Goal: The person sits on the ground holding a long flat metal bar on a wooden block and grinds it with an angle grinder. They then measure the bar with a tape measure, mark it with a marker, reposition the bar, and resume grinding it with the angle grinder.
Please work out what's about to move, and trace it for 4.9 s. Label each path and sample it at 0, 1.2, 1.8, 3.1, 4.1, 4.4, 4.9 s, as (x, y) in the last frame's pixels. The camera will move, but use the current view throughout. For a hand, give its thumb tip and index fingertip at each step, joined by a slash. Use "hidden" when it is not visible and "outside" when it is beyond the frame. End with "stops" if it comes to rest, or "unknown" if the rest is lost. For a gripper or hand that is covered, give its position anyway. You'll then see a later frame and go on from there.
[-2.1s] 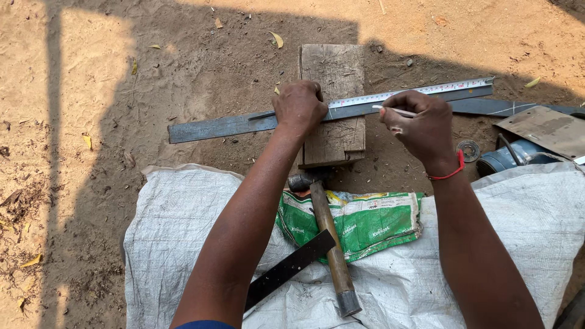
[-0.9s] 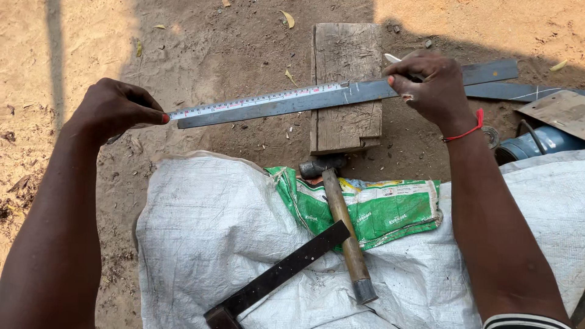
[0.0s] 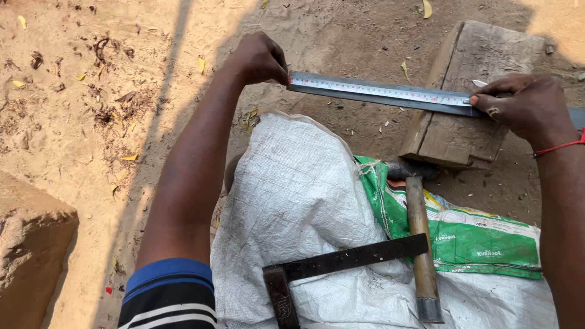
long flat metal bar: (457, 110) (452, 103) (449, 104) (454, 105) (474, 104) (473, 99) (480, 84)
blue tape measure: (294, 80) (380, 71) (376, 76) (363, 92) (391, 314) (383, 282) (383, 282)
white chalk marker: (481, 84) (487, 109) (491, 93) (484, 104) outside outside outside
left hand: (287, 82)/(285, 72) (370, 80)/(365, 79) (371, 81)/(364, 80) (371, 83)/(372, 75) outside/(413, 314) (368, 107)/(355, 71) (379, 127)/(345, 116)
right hand: (473, 100)/(482, 93) (484, 126)/(479, 103) (492, 110)/(481, 97) (483, 107)/(483, 106) outside outside outside

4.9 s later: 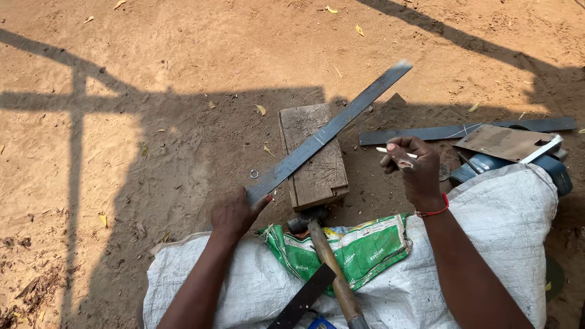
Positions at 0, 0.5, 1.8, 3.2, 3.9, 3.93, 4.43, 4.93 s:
long flat metal bar: (322, 137) (336, 132) (343, 131) (346, 128) (346, 126) (346, 125) (342, 127) (333, 118)
white chalk marker: (395, 153) (359, 115) (365, 109) (361, 116) (351, 135) (350, 135) (352, 157) (449, 201)
left hand: (271, 198)/(244, 202) (286, 214)/(263, 199) (275, 214)/(272, 204) (283, 208)/(281, 198) (284, 204)/(280, 194) (284, 204)/(280, 194) (283, 212)/(275, 195) (292, 204)/(271, 201)
right hand: (391, 147)/(388, 148) (353, 114)/(353, 113) (358, 110)/(358, 108) (360, 116)/(360, 117) (351, 134)/(350, 135) (350, 135)/(349, 135) (347, 156)/(348, 153) (438, 203)/(441, 182)

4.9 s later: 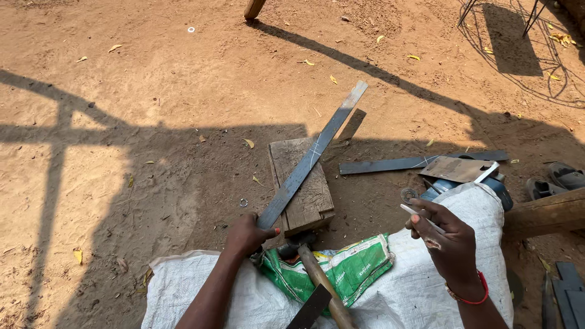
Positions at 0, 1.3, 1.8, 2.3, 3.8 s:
long flat metal bar: (314, 153) hidden hidden hidden (289, 147)
white chalk marker: (420, 218) outside outside outside hidden
right hand: (412, 221)/(412, 203) outside outside outside outside

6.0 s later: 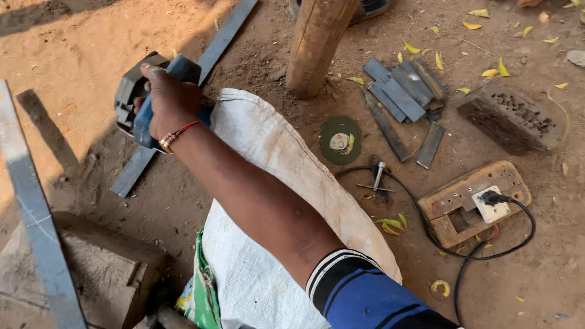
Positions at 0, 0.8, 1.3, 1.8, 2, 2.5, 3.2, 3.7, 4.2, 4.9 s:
long flat metal bar: (37, 219) (59, 198) (26, 160) (80, 170) (90, 165) (91, 169) (76, 176) (76, 170) (71, 179) (80, 167)
blue electric grinder: (160, 99) (168, 96) (163, 98) (81, 112) (51, 142) (36, 153) (71, 111) (68, 85) (82, 85) (23, 138)
wooden block: (78, 272) (78, 272) (45, 197) stops
left hand: (145, 305)/(85, 319) (158, 283)/(106, 294) (140, 216)/(93, 239) (181, 267)/(143, 273) (187, 261)/(152, 265) (180, 255)/(179, 252) (132, 252)/(178, 243) (144, 245)/(180, 237) (164, 248)/(166, 236) (191, 246)/(167, 248)
right hand: (147, 63)/(156, 76) (178, 49)/(185, 55) (174, 49)/(181, 55) (113, 81)/(116, 78) (86, 101)/(88, 94) (49, 86)/(52, 85) (69, 42)/(78, 40) (71, 16)/(72, 10) (92, 20)/(87, 14) (33, 62)/(36, 60)

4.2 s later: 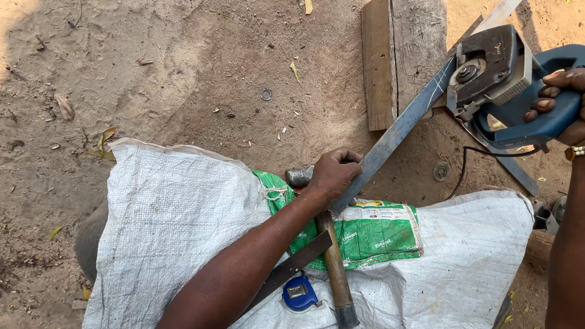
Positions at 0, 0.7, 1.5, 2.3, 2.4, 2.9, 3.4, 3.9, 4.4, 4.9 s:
blue electric grinder: (512, 90) (515, 92) (511, 77) (507, 74) (507, 72) (504, 76) (503, 79) (500, 83) (497, 86) (493, 90)
left hand: (360, 167)/(361, 161) (359, 188)/(347, 163) (347, 183)/(346, 164) stops
right hand: (549, 81)/(558, 81) (559, 74)/(560, 75) (543, 71)/(547, 72) (533, 74)/(539, 74) (534, 73)/(538, 74) (529, 78)/(536, 79) (528, 82)/(534, 83) (526, 85)/(530, 87) (524, 89)/(523, 92) (520, 94)/(521, 96)

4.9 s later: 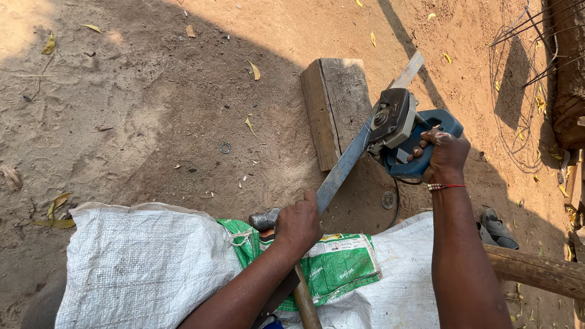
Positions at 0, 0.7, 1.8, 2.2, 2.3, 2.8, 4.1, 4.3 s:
blue electric grinder: (409, 131) (404, 140) (399, 160) (398, 166) (399, 163) (402, 162) (402, 155) (402, 151)
right hand: (429, 133)/(430, 134) (426, 142)/(424, 145) (418, 161)/(419, 160) (413, 168)/(415, 172) (414, 166)/(416, 171) (423, 166)/(426, 164) (422, 156)/(420, 160) (420, 153)/(422, 156)

